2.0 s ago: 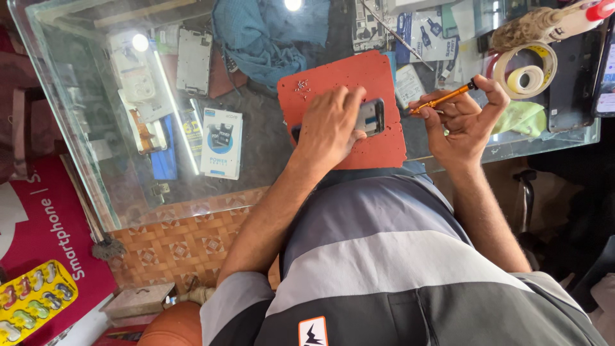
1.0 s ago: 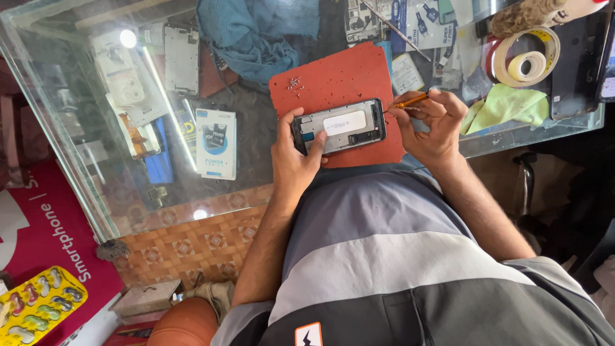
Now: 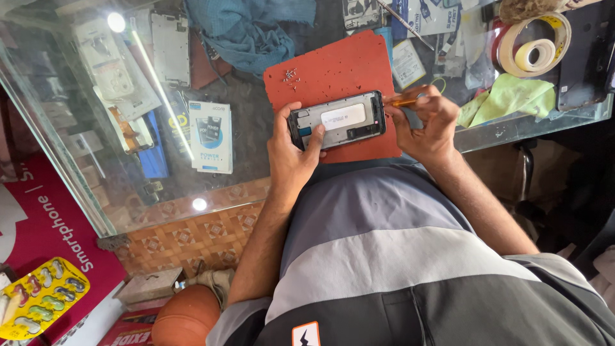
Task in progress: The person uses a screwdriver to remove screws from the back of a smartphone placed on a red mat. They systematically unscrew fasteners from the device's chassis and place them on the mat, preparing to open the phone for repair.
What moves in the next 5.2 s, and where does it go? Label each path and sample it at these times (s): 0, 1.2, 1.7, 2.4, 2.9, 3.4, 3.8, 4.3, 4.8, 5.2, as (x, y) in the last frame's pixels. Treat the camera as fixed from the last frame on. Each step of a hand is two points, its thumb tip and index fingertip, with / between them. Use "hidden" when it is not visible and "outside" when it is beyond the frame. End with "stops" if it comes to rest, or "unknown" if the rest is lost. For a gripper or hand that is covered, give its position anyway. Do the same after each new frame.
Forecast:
orange screwdriver: (403, 102) (408, 104) (406, 105) (403, 108) (400, 111) (395, 114) (400, 113) (399, 111) (398, 109) (393, 114)
left hand: (321, 126)/(301, 103) (356, 125)/(355, 104) (374, 105)/(383, 92) (374, 106)/(382, 93) (372, 108)/(380, 95) (396, 120)/(399, 105) (395, 118)/(400, 106) (390, 125)/(394, 112) (390, 120)/(395, 105) (385, 135)/(381, 104)
right hand: (392, 106)/(422, 100) (398, 111)/(428, 95) (398, 111)/(426, 97) (396, 112)/(421, 101) (393, 114)/(417, 107) (403, 129)/(410, 108) (404, 130)/(443, 36) (353, 121)/(383, 22) (392, 112)/(414, 104) (378, 117)/(407, 109)

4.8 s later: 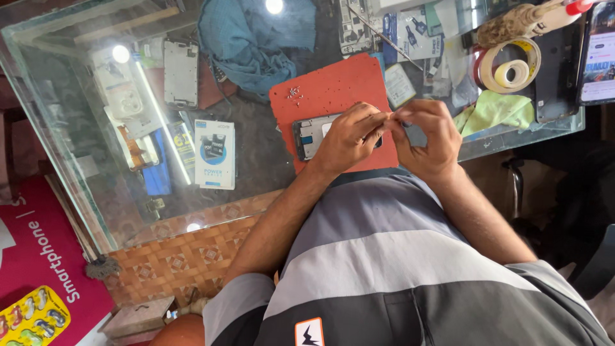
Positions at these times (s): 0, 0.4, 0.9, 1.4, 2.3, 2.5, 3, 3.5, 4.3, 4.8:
smartphone with back cover off: (336, 135) (337, 135) (338, 133) (337, 133) (367, 184) (371, 193) (371, 185) (368, 185) (371, 191) (367, 196)
orange screwdriver: (392, 117) (388, 121) (394, 122) (419, 96) (421, 89) (418, 91) (402, 101) (480, 123) (430, 168) (402, 159)
left hand: (386, 128)/(390, 114) (381, 142)/(376, 112) (378, 151)/(362, 118) (379, 149)/(363, 111) (362, 150)/(353, 119) (367, 161)/(359, 130) (365, 161)/(356, 135) (360, 150)/(369, 136) (363, 154)/(370, 141) (358, 153)/(367, 145)
right hand: (387, 119)/(407, 110) (374, 125)/(400, 115) (387, 122)/(400, 118) (406, 103)/(441, 86) (409, 99)/(448, 74) (406, 101)/(444, 75) (393, 112)/(425, 96) (439, 125)/(465, 107) (482, 184)/(409, 159) (365, 148)/(434, 151)

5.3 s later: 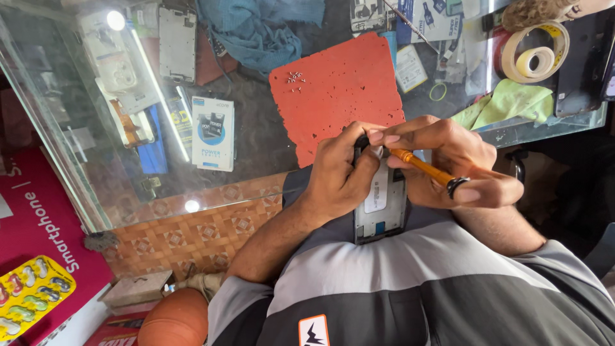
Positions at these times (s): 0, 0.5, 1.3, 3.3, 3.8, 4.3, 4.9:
smartphone with back cover off: (380, 188) (380, 187) (377, 185) (363, 177) (366, 178) stops
orange screwdriver: (423, 166) (423, 165) (441, 149) (459, 61) stops
left hand: (372, 146)/(381, 138) (377, 145)/(387, 136) (369, 135)/(379, 130) (341, 125)/(351, 138) (341, 127)/(359, 130) (339, 127)/(357, 128) (359, 138)/(373, 119)
right hand: (390, 156)/(452, 164) (426, 185)/(438, 156) (411, 144)/(422, 125) unknown

